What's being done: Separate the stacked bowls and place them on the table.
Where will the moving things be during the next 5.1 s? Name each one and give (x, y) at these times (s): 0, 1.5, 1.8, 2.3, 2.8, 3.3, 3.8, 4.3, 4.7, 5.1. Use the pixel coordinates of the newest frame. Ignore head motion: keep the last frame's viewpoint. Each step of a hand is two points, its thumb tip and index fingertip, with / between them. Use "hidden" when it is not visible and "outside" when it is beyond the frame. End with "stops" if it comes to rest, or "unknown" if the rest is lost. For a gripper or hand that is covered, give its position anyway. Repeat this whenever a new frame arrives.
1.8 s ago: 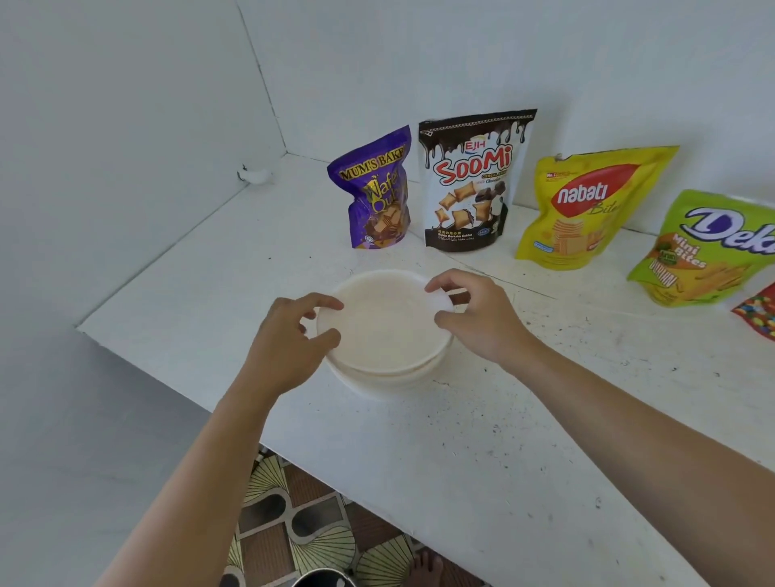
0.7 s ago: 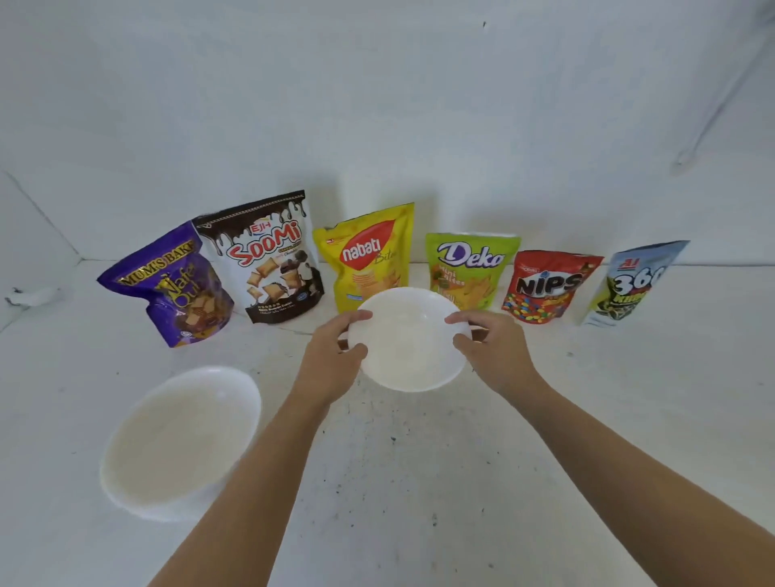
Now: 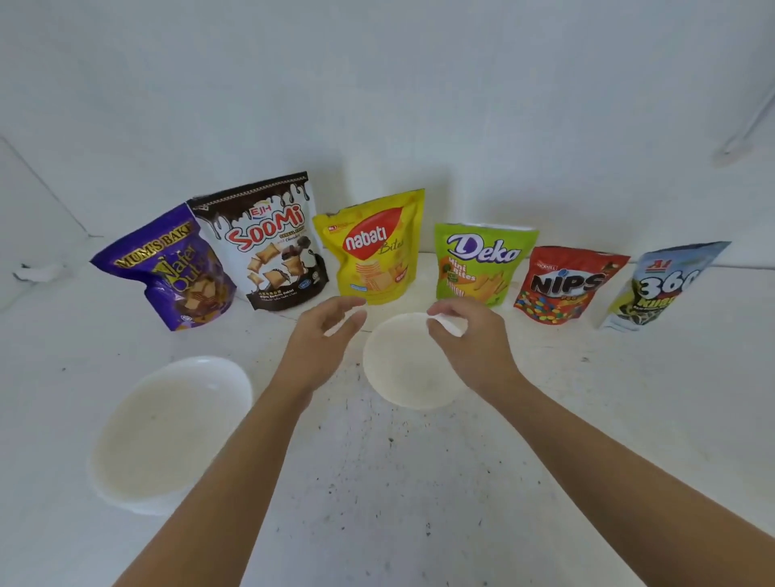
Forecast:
shallow white bowl: (172, 427) (155, 364) (259, 291) (559, 315) (566, 371) (554, 370) stops
shallow white bowl: hidden (200, 424) (200, 424) (200, 424) (200, 424) (200, 424) (200, 424) (200, 424) (194, 417) (200, 312)
left hand: (362, 308)/(367, 299) (75, 410)/(94, 349) (183, 321)/(191, 252) (493, 324)/(526, 280) (524, 376)/(538, 341) (545, 287)/(543, 302) (168, 347)/(181, 367) (127, 459)/(143, 440) (123, 462)/(132, 420) (112, 355)/(123, 299)
right hand: (432, 324)/(430, 317) (229, 357)/(191, 315) (335, 298)/(303, 245) (612, 333)/(611, 291) (614, 386)/(604, 354) (596, 288)/(597, 297) (276, 335)/(275, 347) (216, 409)/(208, 398) (243, 411)/(218, 381) (268, 319)/(233, 276)

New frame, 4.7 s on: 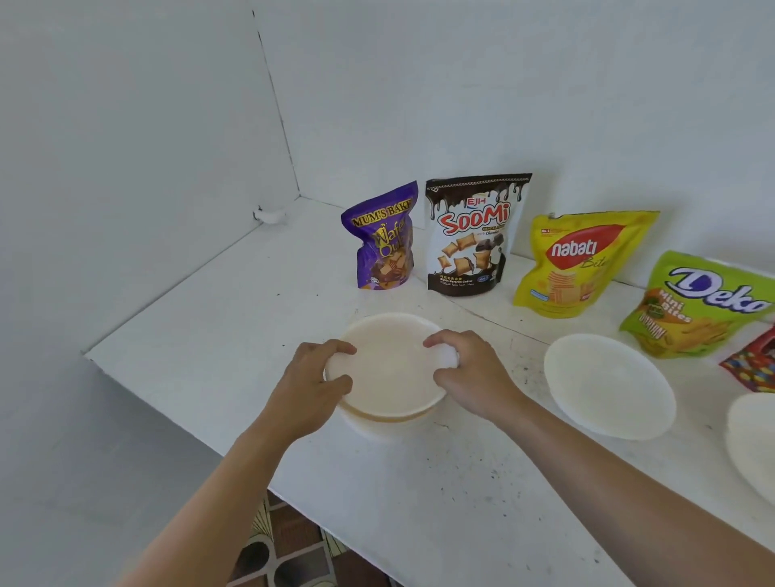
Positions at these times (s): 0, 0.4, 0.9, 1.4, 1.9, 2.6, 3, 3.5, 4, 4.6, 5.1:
shallow white bowl: (392, 364) (457, 276) outside outside outside outside stops
left hand: (345, 381)/(359, 350) (397, 292)/(419, 249) (764, 352)/outside outside outside outside outside (603, 271)/(609, 295) (363, 365)/(357, 345) (327, 385)/(341, 332) (325, 371)/(342, 323)
right hand: (439, 374)/(420, 341) (520, 299)/(501, 252) outside outside outside outside outside (741, 319)/(745, 316) (426, 349)/(424, 336) (446, 369)/(429, 330) (448, 359)/(430, 323)

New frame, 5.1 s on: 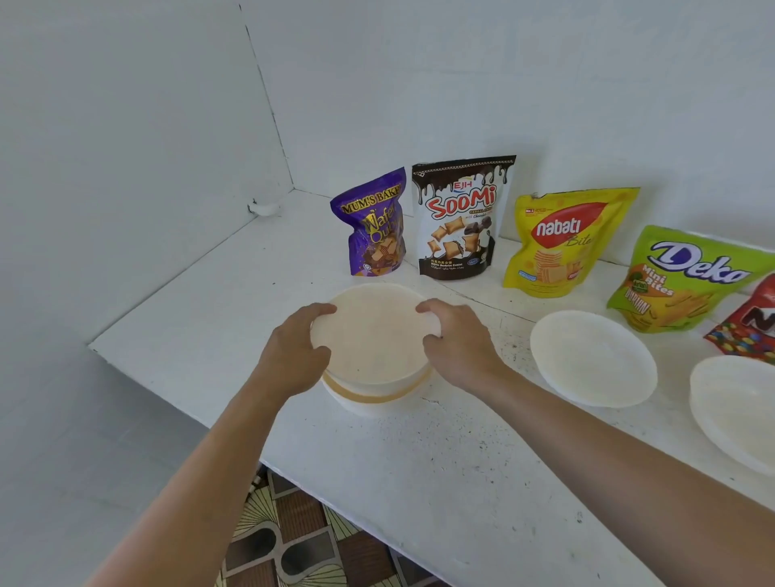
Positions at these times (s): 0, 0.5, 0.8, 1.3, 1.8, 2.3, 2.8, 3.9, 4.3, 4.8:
deep white bowl: (375, 338) (481, 298) (590, 383) (595, 508) (588, 505) stops
deep white bowl: (377, 397) (377, 397) (377, 397) (377, 397) (377, 397) (377, 397) (370, 355) (543, 255) (774, 372) outside
left hand: (317, 350)/(332, 304) (414, 304)/(439, 246) (521, 375)/(565, 319) (530, 501)/(571, 447) (521, 388)/(528, 389) (338, 334)/(329, 318) (321, 370)/(333, 336) (461, 251)/(508, 205) (644, 342)/(712, 295) (753, 559)/outside
right hand: (434, 335)/(418, 302) (567, 307)/(547, 264) (689, 406)/(672, 376) (675, 531)/(654, 480) (630, 420)/(633, 416) (412, 325)/(413, 306) (429, 359)/(409, 326) (627, 274)/(602, 227) outside outside

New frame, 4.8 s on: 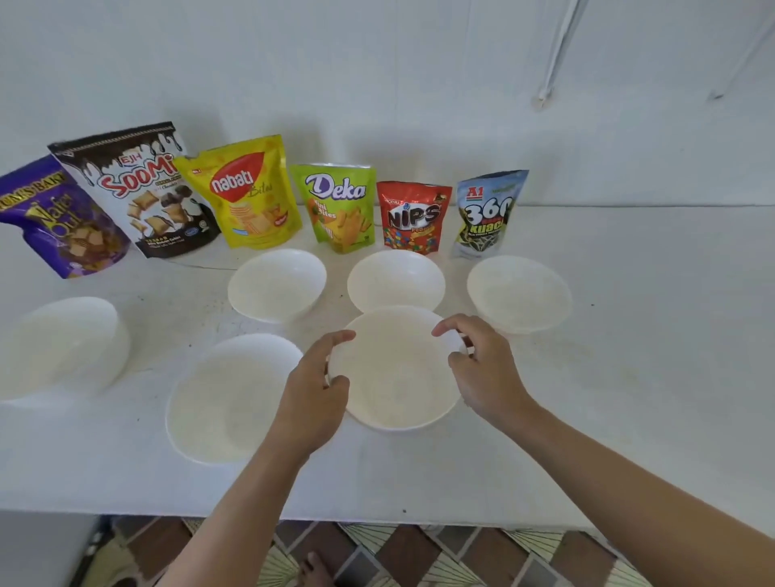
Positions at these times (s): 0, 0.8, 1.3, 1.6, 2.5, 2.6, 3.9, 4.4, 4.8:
deep white bowl: (397, 367) (381, 380) stops
deep white bowl: (61, 351) (61, 351) (61, 351) (61, 351) (44, 271) (64, 252) (570, 389) (559, 404) (552, 413)
left hand: (334, 382)/(357, 334) (340, 327)/(343, 295) (80, 263)/(95, 265) outside outside/(5, 251) outside/(20, 225) (519, 411)/(543, 358) (524, 409)/(540, 370) (540, 369)/(544, 334)
right hand: (461, 362)/(433, 337) (415, 320)/(412, 308) (196, 247)/(189, 242) (88, 292)/(80, 282) (114, 262)/(78, 235) (144, 247)/(100, 217) (637, 391)/(601, 352) (609, 394)/(594, 374) (602, 362)/(592, 344)

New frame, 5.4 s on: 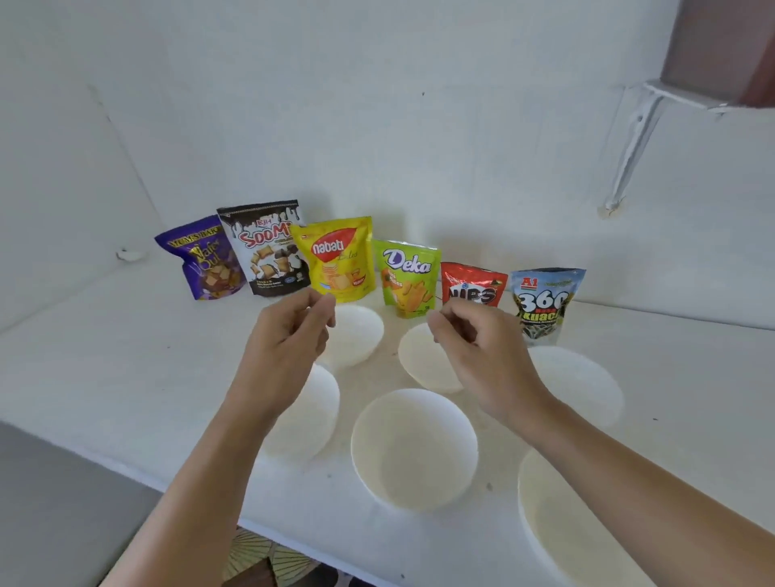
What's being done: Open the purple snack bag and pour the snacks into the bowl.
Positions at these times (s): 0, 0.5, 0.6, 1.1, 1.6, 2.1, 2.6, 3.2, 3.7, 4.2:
purple wafer snack bag: (206, 259) (206, 259) (206, 259) (218, 268) (203, 289) (210, 332) (219, 344) (219, 346) (222, 350) (220, 356)
left hand: (327, 295)/(326, 333) (144, 253)/(150, 258) (132, 247)/(138, 254) (162, 233)/(160, 230) (135, 250)/(140, 248) (129, 278)/(135, 280) (156, 285)/(160, 298) (160, 286)/(159, 297) (169, 286)/(168, 300) (172, 289)/(173, 301)
right hand: (431, 316)/(445, 347) (216, 255)/(216, 259) (196, 245)/(196, 249) (179, 222)/(182, 214) (180, 236)/(181, 239) (180, 269)/(178, 266) (190, 284)/(183, 283) (182, 291)/(182, 286) (187, 290)/(186, 289) (187, 290)/(186, 292)

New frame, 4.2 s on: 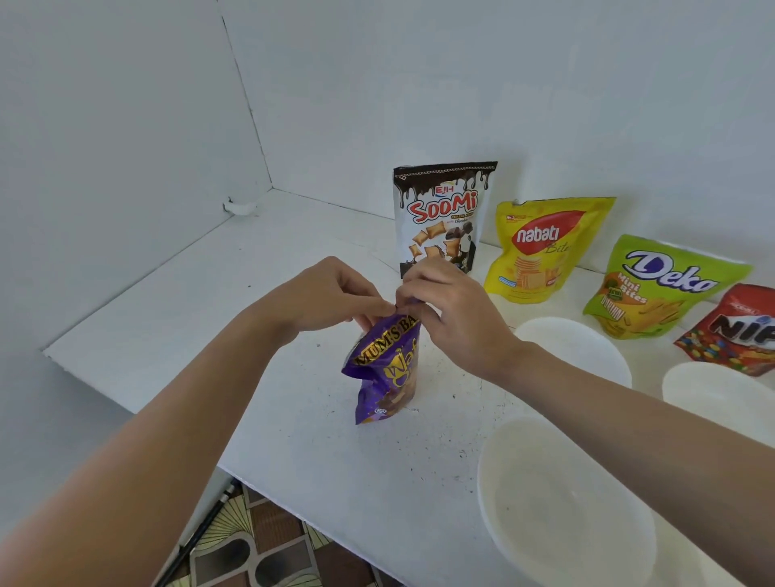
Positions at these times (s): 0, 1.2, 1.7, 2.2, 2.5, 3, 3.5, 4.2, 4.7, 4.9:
purple wafer snack bag: (386, 367) (399, 362) (400, 349) (391, 327) (396, 328) (398, 325) (386, 327) (397, 332) (403, 286) (410, 279)
left hand: (395, 303)/(393, 319) (387, 302)/(378, 314) (394, 288)/(390, 293) (361, 273)/(367, 267) (378, 267)/(383, 272) (375, 263)/(380, 273) (351, 262)/(371, 273) (371, 354)/(376, 346) (367, 324)/(361, 297) (362, 302)/(365, 288)
right hand: (404, 301)/(403, 305) (419, 296)/(414, 302) (411, 304)/(409, 293) (422, 301)/(424, 295) (403, 307)/(408, 303) (410, 301)/(401, 283) (387, 316)/(375, 291) (361, 275)/(376, 277) (411, 203)/(425, 220) (422, 198)/(436, 209)

